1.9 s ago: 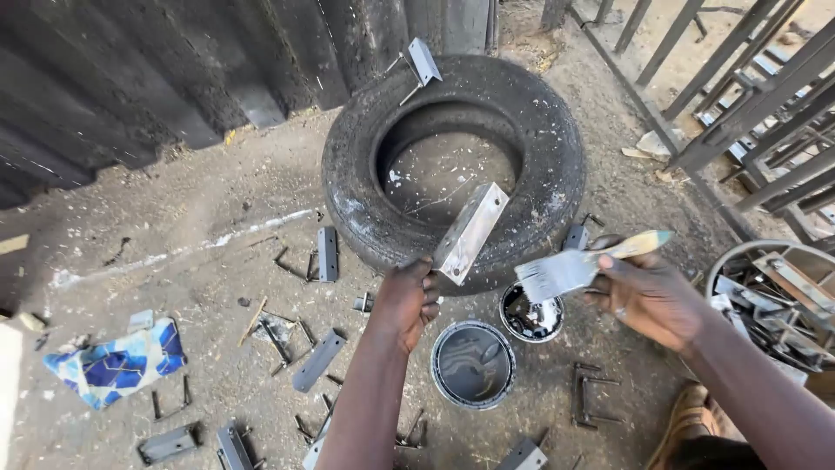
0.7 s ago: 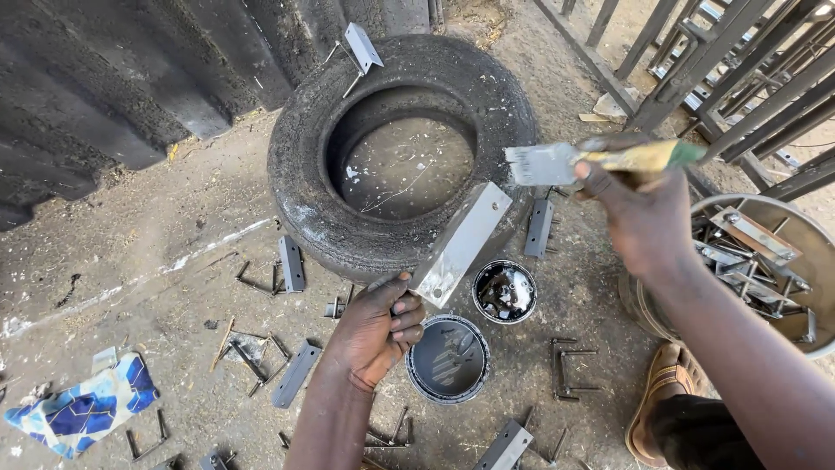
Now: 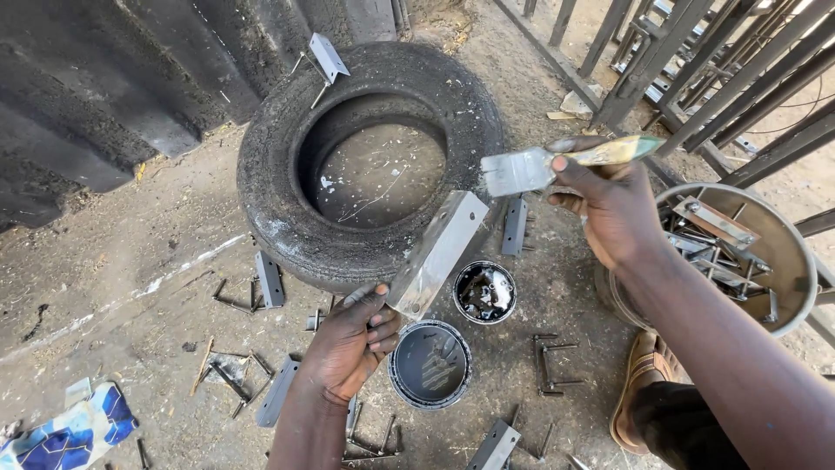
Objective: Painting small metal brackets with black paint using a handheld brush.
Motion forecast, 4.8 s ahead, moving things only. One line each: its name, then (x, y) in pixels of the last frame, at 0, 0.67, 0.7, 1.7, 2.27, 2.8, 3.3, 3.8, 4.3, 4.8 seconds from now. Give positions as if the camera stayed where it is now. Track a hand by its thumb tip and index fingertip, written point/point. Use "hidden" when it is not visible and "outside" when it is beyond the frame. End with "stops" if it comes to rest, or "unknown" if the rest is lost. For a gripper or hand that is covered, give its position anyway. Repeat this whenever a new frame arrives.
metal angle bracket with holes: (437, 255) (413, 231) (411, 232) (429, 231) (415, 233) (441, 234) (436, 243) (445, 265) (437, 255) (430, 243)
paintbrush with green-tipped wooden handle: (570, 161) (489, 239) (483, 244) (506, 211) (481, 274) (516, 230) (484, 290) (523, 204) (485, 232) (461, 265)
left hand: (386, 295)/(382, 293) (382, 283)/(378, 290) (382, 283)/(379, 290) (388, 287)/(385, 279) (383, 283)/(379, 282) (393, 291)/(392, 284) (392, 285)/(392, 295) (404, 287)/(417, 297) (394, 287)/(400, 295) (386, 283)/(395, 291)
right hand: (555, 167)/(561, 154) (477, 246)/(468, 227) (472, 255)/(463, 235) (497, 223)/(485, 212) (472, 290)/(460, 273) (509, 241)/(497, 227) (477, 293)/(454, 285) (511, 206)/(512, 195) (482, 219)/(479, 211) (474, 264)/(456, 237)

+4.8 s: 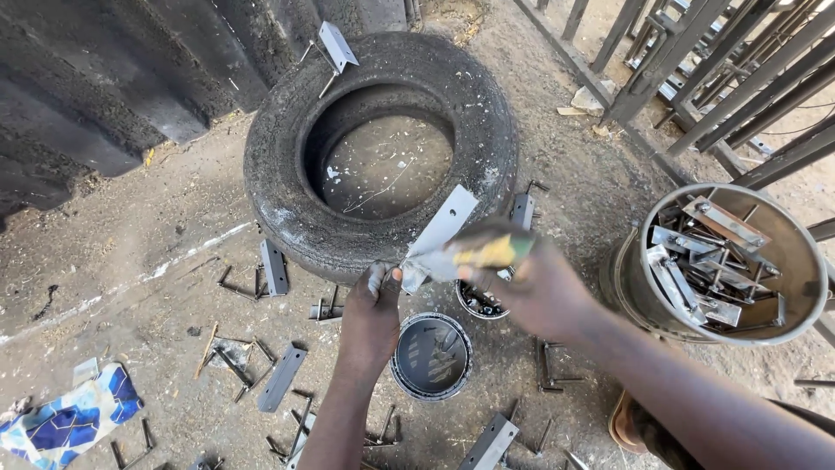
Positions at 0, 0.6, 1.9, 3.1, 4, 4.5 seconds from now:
paintbrush with green-tipped wooden handle: (470, 257) (562, 166) (553, 182) (497, 230) (509, 223) (520, 206)
right hand: (483, 256)/(466, 229) (551, 169)/(546, 168) (542, 205)/(538, 180) (493, 239)/(484, 220) (497, 228)/(496, 217) (504, 215)/(505, 212)

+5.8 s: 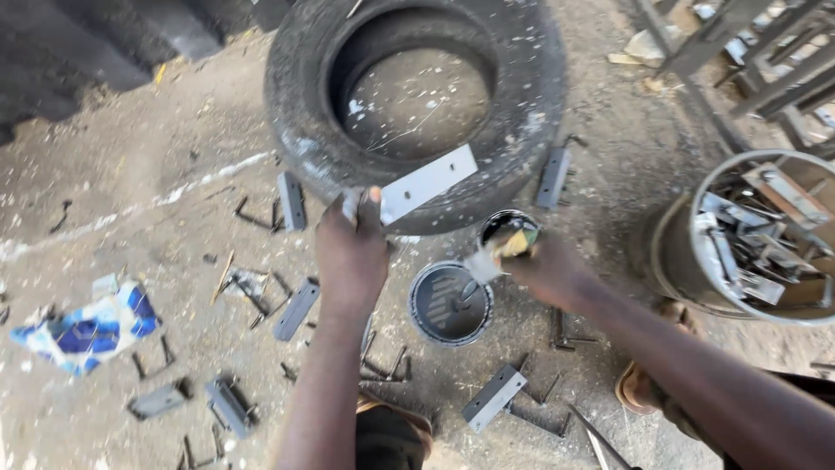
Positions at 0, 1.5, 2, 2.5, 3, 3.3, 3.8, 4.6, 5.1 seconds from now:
metal angle bracket with holes: (427, 184) (499, 191) (496, 193) (482, 188) (483, 184) (500, 183) (499, 186) (519, 192) (487, 180)
paintbrush with green-tipped wooden handle: (498, 253) (575, 167) (618, 145) (598, 149) (668, 108) (614, 131) (586, 158) (657, 141) (623, 221)
left hand: (377, 195)/(390, 223) (434, 195)/(450, 213) (429, 194)/(441, 222) (413, 195)/(427, 217) (413, 192)/(424, 208) (436, 199)/(444, 215) (436, 221)/(451, 224) (465, 232)/(472, 230) (448, 219)/(442, 237)
right hand: (504, 261)/(503, 261) (579, 173)/(576, 158) (617, 151)/(618, 141) (591, 156)/(589, 141) (655, 118)/(656, 99) (603, 143)/(596, 123) (597, 161)/(583, 138) (644, 155)/(641, 129) (612, 242)/(592, 210)

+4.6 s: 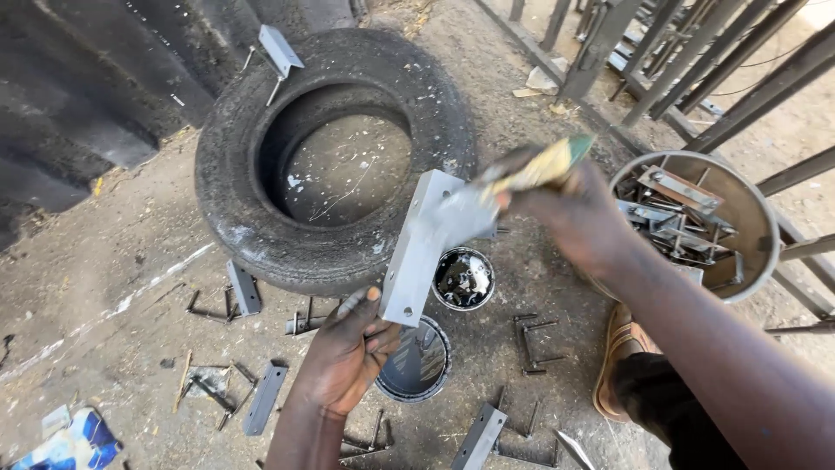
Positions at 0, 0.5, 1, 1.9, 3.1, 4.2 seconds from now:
metal angle bracket with holes: (423, 248) (391, 244) (415, 270) (460, 289) (436, 283) (467, 298)
paintbrush with green-tipped wooden handle: (506, 191) (486, 270) (536, 189) (475, 247) (501, 241) (480, 253)
left hand: (378, 298)/(390, 292) (361, 289)/(360, 307) (373, 328)/(383, 305) (399, 341)/(416, 318) (386, 323)/(396, 320) (403, 337)/(421, 320)
right hand: (502, 204)/(490, 184) (484, 291)/(457, 267) (523, 191)/(518, 191) (492, 253)/(483, 245) (518, 255)/(502, 240) (483, 270)/(462, 256)

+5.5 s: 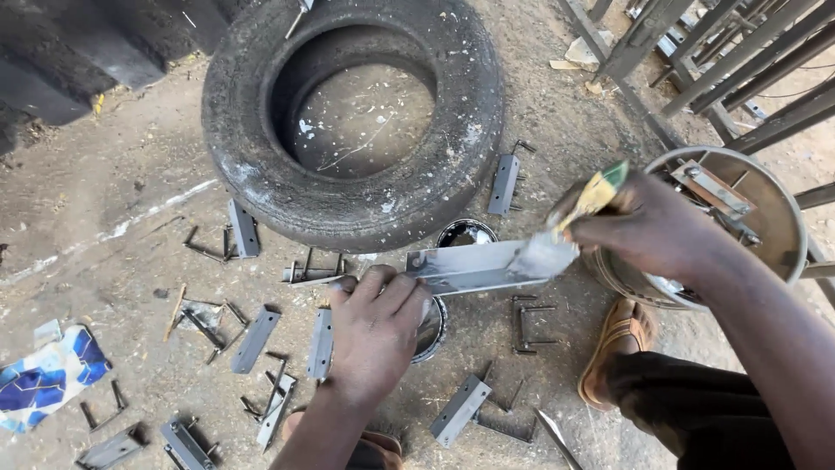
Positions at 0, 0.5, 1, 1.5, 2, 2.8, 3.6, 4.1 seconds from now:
metal angle bracket with holes: (478, 268) (475, 269) (475, 277) (451, 285) (439, 287) (445, 266) (426, 250) (449, 311)
paintbrush with green-tipped wooden handle: (571, 225) (598, 200) (564, 219) (526, 255) (528, 223) (510, 213) (604, 185) (484, 257)
left hand: (411, 291)/(428, 291) (413, 294)/(428, 294) (416, 293)/(430, 288) (401, 300)/(411, 288) (395, 291)/(395, 294) (398, 280)/(409, 279) (365, 264)/(376, 256) (396, 302)/(410, 296)
right hand: (578, 236)/(563, 227) (599, 202)/(578, 200) (546, 234)/(566, 250) (526, 283)/(525, 277) (492, 235)/(504, 238) (502, 220)/(500, 201) (578, 157)/(583, 179) (461, 299)/(456, 258)

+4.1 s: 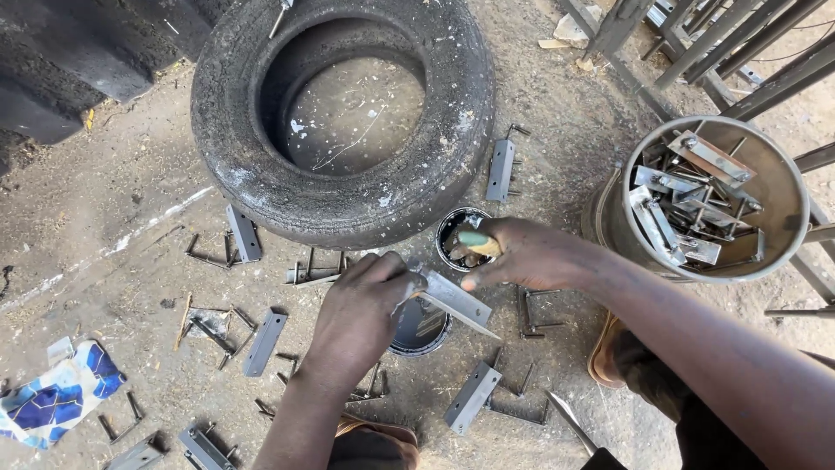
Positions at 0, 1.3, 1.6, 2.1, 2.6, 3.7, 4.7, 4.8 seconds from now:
metal angle bracket with holes: (454, 302) (438, 273) (442, 275) (440, 277) (392, 296) (167, 309) (407, 268) (420, 271)
paintbrush with green-tipped wooden handle: (485, 245) (498, 248) (505, 250) (503, 252) (514, 217) (410, 300) (494, 165) (477, 183)
left hand: (401, 297)/(415, 290) (459, 304)/(437, 258) (457, 309)/(452, 271) (459, 304)/(453, 272) (378, 321)/(420, 283) (134, 364)/(231, 284) (377, 272)/(425, 252) (391, 275)/(442, 259)
right hand: (465, 289)/(458, 249) (442, 260)/(442, 238) (439, 258)/(438, 237) (426, 262)/(429, 243) (496, 160)/(459, 194) (402, 308)/(405, 297) (498, 165)/(485, 166) (479, 188)/(466, 185)

